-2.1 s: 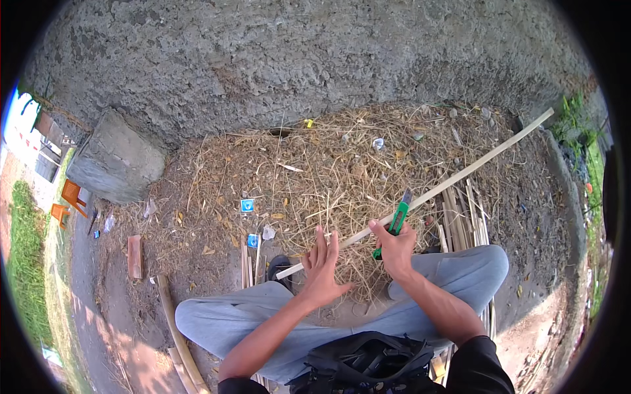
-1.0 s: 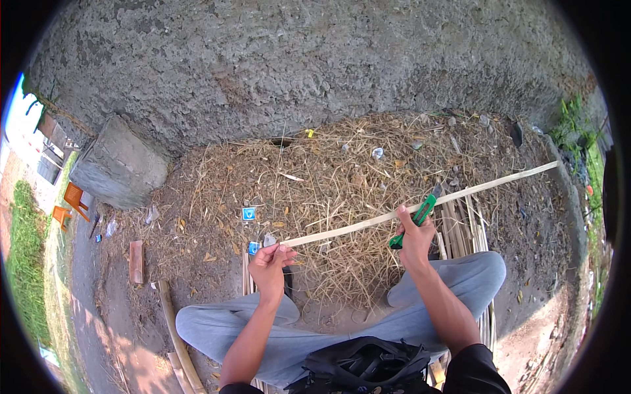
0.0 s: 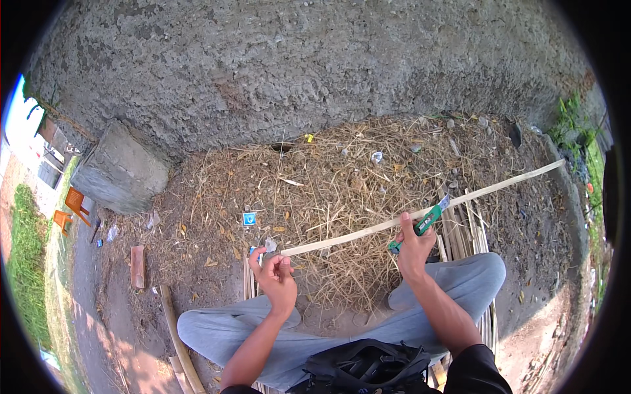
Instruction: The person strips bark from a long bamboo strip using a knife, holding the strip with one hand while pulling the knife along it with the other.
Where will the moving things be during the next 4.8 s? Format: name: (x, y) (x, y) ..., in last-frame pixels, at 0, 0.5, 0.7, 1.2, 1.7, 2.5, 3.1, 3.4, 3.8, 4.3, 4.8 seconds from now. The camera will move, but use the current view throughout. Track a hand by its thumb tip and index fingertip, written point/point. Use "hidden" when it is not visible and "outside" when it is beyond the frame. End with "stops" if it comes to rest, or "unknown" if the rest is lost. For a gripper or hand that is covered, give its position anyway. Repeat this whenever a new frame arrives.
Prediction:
long bamboo strip: (422, 213) (442, 215) (432, 218) (417, 219) (399, 143) (350, 182) (351, 161) (354, 177) (346, 185) stops
green utility knife: (422, 225) (416, 227) (413, 224) (385, 238) (377, 237) (350, 266) (347, 268) (349, 270) (343, 272) (343, 267) (348, 252)
left hand: (286, 257)/(286, 261) (305, 264)/(307, 264) (280, 253)/(280, 246) (332, 260)/(324, 242) (318, 254)/(325, 261) (316, 270)/(326, 276) (319, 271)/(325, 275) (315, 269)/(327, 277) (318, 267)/(323, 279) (316, 267)/(329, 275) (317, 267)/(327, 274)
right hand: (405, 214)/(406, 221) (396, 218)/(399, 220) (393, 217)/(395, 219) (363, 236)/(363, 237) (375, 238)/(374, 223) (343, 270)/(345, 258) (340, 273)/(343, 262) (342, 273)/(343, 259) (340, 277)/(339, 263) (338, 271)/(339, 255) (344, 258)/(347, 242)

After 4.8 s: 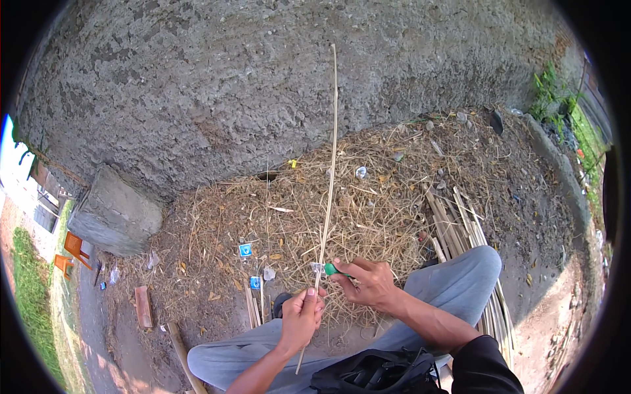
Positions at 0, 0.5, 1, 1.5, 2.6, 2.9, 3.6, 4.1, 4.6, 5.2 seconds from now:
long bamboo strip: (328, 207) (355, 236) (336, 239) (353, 256) (343, 262) (325, 266) (317, 278) (328, 257) (331, 246) (341, 244)
green utility knife: (340, 272) (377, 230) (357, 234) (391, 210) (379, 213) (416, 197) (387, 226) (402, 222) (406, 221) (401, 225)
left hand: (312, 289)/(324, 295) (327, 305)/(336, 311) (311, 316)/(319, 324) (300, 347)/(303, 353) (301, 353)/(302, 359) (258, 381)/(258, 386) (244, 366)/(248, 376) (220, 317)/(218, 316) (259, 294)/(245, 277) (348, 258)/(340, 238)
right hand: (337, 278)/(337, 263) (370, 232)/(373, 221) (354, 236)/(357, 225) (385, 209)/(389, 204) (377, 211)/(382, 207) (413, 197)/(418, 199) (373, 215)/(368, 224) (391, 207)/(392, 214) (396, 206)/(396, 213) (389, 214)/(384, 216)

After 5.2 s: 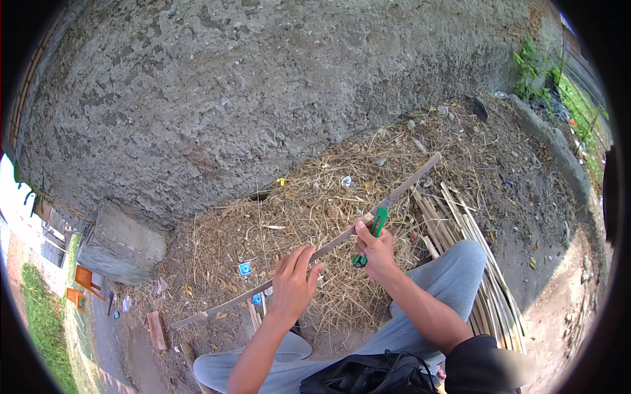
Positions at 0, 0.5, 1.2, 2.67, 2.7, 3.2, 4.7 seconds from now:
long bamboo strip: (315, 256) (323, 253) (302, 266) (307, 316) (306, 316) (311, 325) (301, 314)
green utility knife: (374, 231) (375, 233) (359, 227) (334, 274) (334, 274) (339, 277) (330, 272)
left hand: (323, 268)/(313, 251) (323, 261)/(323, 249) (289, 289)/(285, 276) (305, 319)/(310, 329) (306, 320)/(311, 330) (312, 325)/(313, 334) (296, 319)/(306, 325)
right hand: (359, 222)/(356, 225) (359, 225)/(358, 225) (361, 228)/(351, 220) (328, 276)/(342, 273) (328, 276)/(341, 273) (332, 281)/(346, 276) (325, 274)/(337, 272)

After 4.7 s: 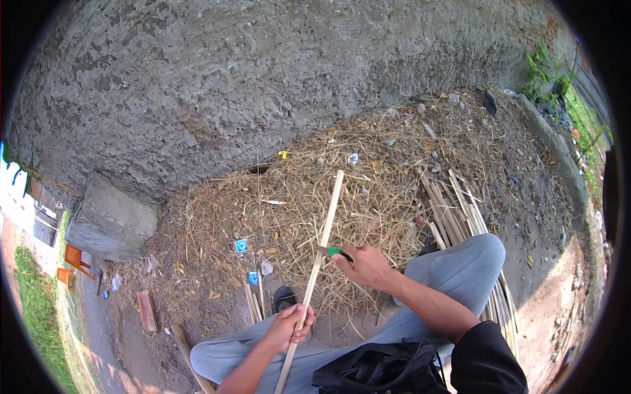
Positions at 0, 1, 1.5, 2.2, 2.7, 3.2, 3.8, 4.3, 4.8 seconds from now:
long bamboo strip: (307, 300) (317, 324) (311, 328) (305, 332) (307, 337) (292, 333) (301, 332) (295, 321) (280, 293)
green utility knife: (341, 255) (369, 220) (365, 221) (353, 236) (367, 224) (363, 218) (374, 214) (389, 212) (361, 230)
left hand: (302, 306)/(312, 312) (313, 331)/(316, 342) (304, 339)/(309, 350) (298, 344)/(302, 357) (296, 354)/(299, 363) (282, 353)/(285, 360) (290, 352)/(293, 360) (282, 342)/(289, 352) (270, 300)/(281, 308)
right hand: (336, 258)/(348, 256) (363, 221)/(374, 227) (360, 221)/(373, 229) (348, 237)/(360, 239) (362, 224)/(374, 235) (359, 217)/(357, 234) (358, 217)/(357, 218) (381, 215)/(382, 217) (360, 245)/(367, 231)

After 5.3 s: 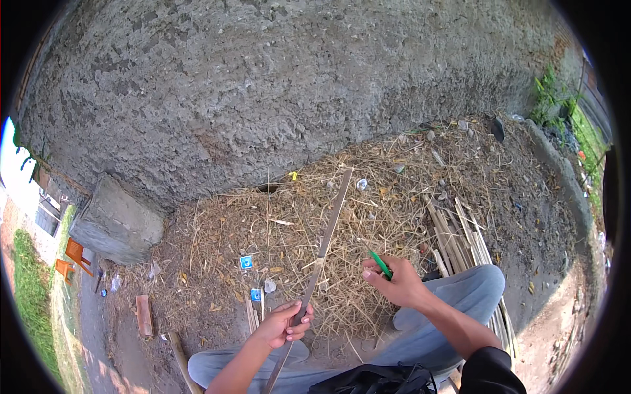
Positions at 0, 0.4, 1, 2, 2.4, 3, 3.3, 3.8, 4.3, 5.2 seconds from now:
long bamboo strip: (304, 305) (326, 312) (333, 318) (319, 321) (315, 327) (318, 328) (330, 347) (308, 327) stops
green utility knife: (382, 266) (374, 262) (374, 265) (358, 276) (341, 299) (351, 278) (399, 234) (361, 265) (339, 293) (333, 301)
left hand: (298, 302)/(307, 312) (316, 318)/(329, 326) (321, 322)/(339, 329) (319, 311)/(333, 315) (316, 310)/(324, 318) (321, 314)/(325, 326) (331, 338)/(333, 351) (309, 317)/(316, 326) (311, 313)/(321, 316) (310, 312)/(318, 317)
right hand: (366, 273)/(371, 266) (358, 258)/(356, 257) (356, 266)/(357, 266) (353, 280)/(356, 265) (340, 304)/(337, 289) (351, 277)/(351, 268) (395, 233)/(398, 236) (358, 270)/(367, 268) (334, 297)/(337, 286) (331, 306)/(337, 305)

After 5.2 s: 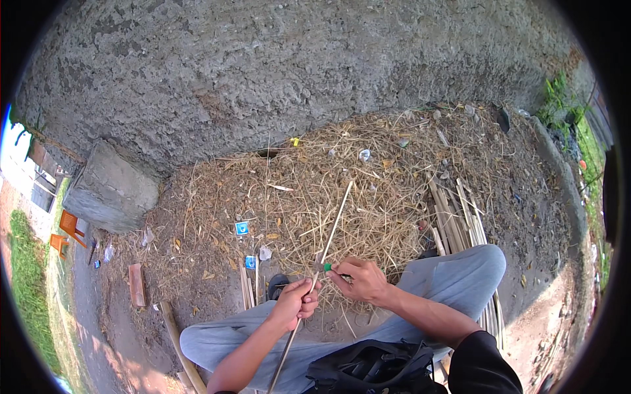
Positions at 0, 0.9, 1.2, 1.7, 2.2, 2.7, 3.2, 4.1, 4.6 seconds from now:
long bamboo strip: (309, 295) (318, 299) (317, 300) (313, 297) (312, 289) (317, 294) (319, 293) (318, 295) (323, 301)
green utility knife: (335, 270) (361, 241) (368, 231) (395, 208) (338, 274) (344, 263) (348, 254) (351, 247) (406, 211)
left hand: (310, 280)/(318, 287) (317, 290)/(322, 302) (318, 294)/(322, 306) (312, 288)/(319, 298) (311, 283)/(321, 288) (315, 285)/(322, 294) (317, 286)/(324, 296) (315, 291)/(322, 301) (316, 301)/(320, 314)
right hand: (332, 275)/(339, 274) (354, 243)/(363, 244) (361, 231)/(369, 233) (389, 200)/(395, 215) (332, 279)/(341, 275) (339, 268)/(348, 265) (342, 258)/(350, 256) (346, 248)/(355, 247) (395, 212)/(401, 216)

